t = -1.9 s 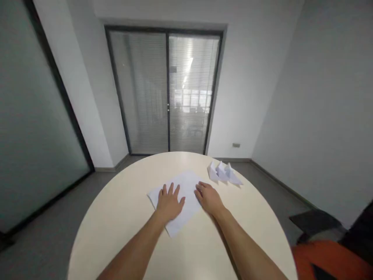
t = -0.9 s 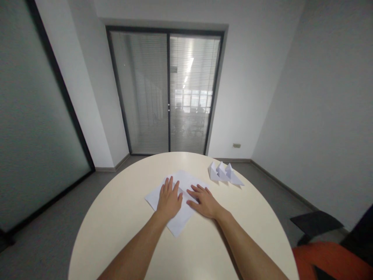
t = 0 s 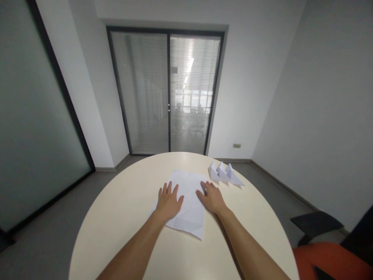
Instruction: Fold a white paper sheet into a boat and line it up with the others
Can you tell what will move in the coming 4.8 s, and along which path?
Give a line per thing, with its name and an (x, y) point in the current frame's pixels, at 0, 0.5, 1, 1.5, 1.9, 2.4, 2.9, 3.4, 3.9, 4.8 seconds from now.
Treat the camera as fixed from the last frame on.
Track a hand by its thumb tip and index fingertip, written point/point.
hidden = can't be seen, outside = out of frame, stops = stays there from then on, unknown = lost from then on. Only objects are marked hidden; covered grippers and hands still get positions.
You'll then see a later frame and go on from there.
white paper sheet: (184, 201) (184, 201) (186, 201) (185, 202) (185, 206) (184, 206) (187, 201) (189, 195) (189, 173) (187, 196)
left hand: (181, 196)/(177, 185) (179, 192)/(174, 182) (171, 188)/(173, 183) (169, 187)/(172, 184) (176, 188)/(179, 185) (180, 190)/(183, 189) (182, 189)/(185, 190) (176, 187)/(177, 185) (169, 182)/(175, 178) (190, 202)/(188, 194)
right hand: (198, 191)/(201, 183) (204, 184)/(202, 181) (206, 184)/(205, 181) (189, 200)/(191, 190) (192, 196)/(190, 195) (189, 199)/(188, 199) (194, 190)/(192, 190) (203, 184)/(199, 183) (208, 183)/(202, 180) (189, 189)/(185, 186)

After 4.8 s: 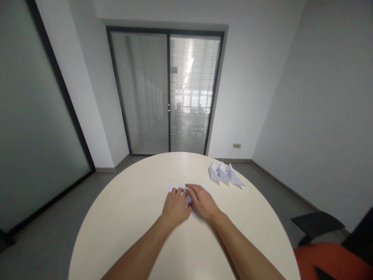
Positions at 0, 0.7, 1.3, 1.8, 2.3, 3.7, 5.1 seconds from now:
white paper sheet: (188, 196) (189, 199) (187, 198) (184, 197) (185, 193) (188, 185) (191, 182)
left hand: (190, 202)/(189, 194) (187, 200)/(184, 188) (184, 197)/(180, 187) (175, 192)/(177, 186) (180, 191)/(183, 189) (180, 190)/(179, 194) (176, 181)/(177, 181)
right hand: (189, 189)/(185, 186) (193, 194)/(195, 185) (189, 198)/(191, 187) (189, 203)/(187, 190) (188, 206)/(188, 190) (202, 184)/(202, 189) (199, 183)/(200, 175)

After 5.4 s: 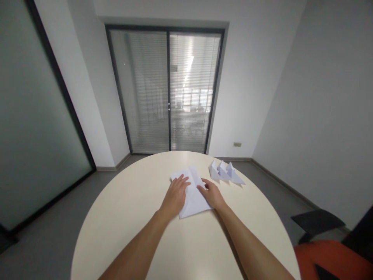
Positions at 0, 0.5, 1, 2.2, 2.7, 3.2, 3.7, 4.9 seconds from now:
white paper sheet: (191, 194) (187, 190) (183, 187) (184, 184) (184, 184) (183, 183) (187, 186) (184, 187)
left hand: (182, 191)/(190, 186) (185, 195)/(191, 193) (180, 193)/(181, 186) (181, 190)/(183, 189) (180, 191)/(180, 194) (182, 192)/(185, 191) (189, 200)/(190, 198) (192, 204)/(192, 196)
right hand: (199, 186)/(198, 180) (188, 195)/(185, 186) (190, 195)/(187, 187) (197, 189)/(198, 194) (199, 188)/(199, 191) (192, 193)/(189, 184) stops

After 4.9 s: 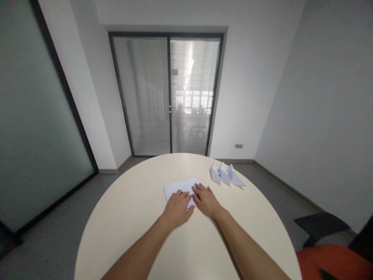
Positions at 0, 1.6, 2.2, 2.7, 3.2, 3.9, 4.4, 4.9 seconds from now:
left hand: (193, 206)/(193, 198) (191, 215)/(191, 198) (189, 224)/(194, 205) (189, 207)/(192, 203) (182, 191)/(183, 199) (180, 197)/(183, 186) (181, 198)/(186, 198) (184, 201)/(184, 191)
right hand: (194, 196)/(191, 188) (193, 199)/(189, 194) (195, 196)/(189, 195) (193, 195)/(189, 198) (189, 200)/(188, 200) (191, 199)/(192, 201) (192, 198)/(187, 196) (189, 203)/(186, 203)

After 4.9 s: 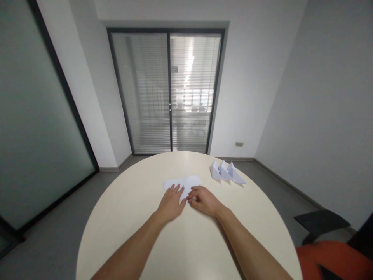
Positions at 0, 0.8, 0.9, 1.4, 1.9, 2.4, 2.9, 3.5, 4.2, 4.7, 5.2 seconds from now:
left hand: (185, 199)/(185, 189) (184, 198)/(180, 187) (181, 196)/(177, 187) (183, 197)/(182, 190) (181, 196)/(178, 187) (187, 202)/(186, 190) (189, 208)/(189, 194) (191, 211)/(196, 200) (187, 202)/(190, 195) (186, 201)/(190, 191) (184, 200)/(187, 191)
right hand: (190, 200)/(187, 201) (191, 199)/(191, 187) (191, 199)/(190, 188) (192, 197)/(191, 189) (193, 197)/(193, 187) (189, 201)/(186, 191) (196, 192)/(194, 189) (197, 192)/(197, 183) (198, 192)/(194, 191) (198, 194)/(192, 192) (195, 195)/(188, 194)

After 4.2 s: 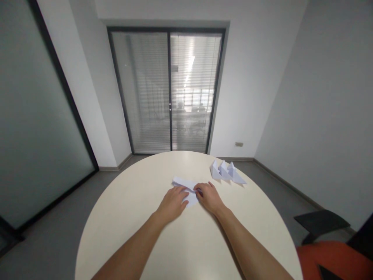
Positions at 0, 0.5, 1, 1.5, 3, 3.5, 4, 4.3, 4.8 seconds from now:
white paper sheet: (188, 190) (187, 189) (186, 188) (186, 188) (186, 190) (182, 187) stops
left hand: (187, 201)/(190, 194) (186, 200)/(191, 191) (184, 199)/(187, 190) (188, 203)/(187, 190) (188, 208)/(190, 192) (183, 199)/(180, 188) (184, 198)/(178, 186) (184, 198)/(181, 187) (184, 194)/(181, 187)
right hand: (198, 192)/(194, 190) (199, 193)/(192, 191) (195, 195)/(188, 194) (194, 196)/(187, 195) (192, 195)/(186, 189) (194, 198)/(186, 193) stops

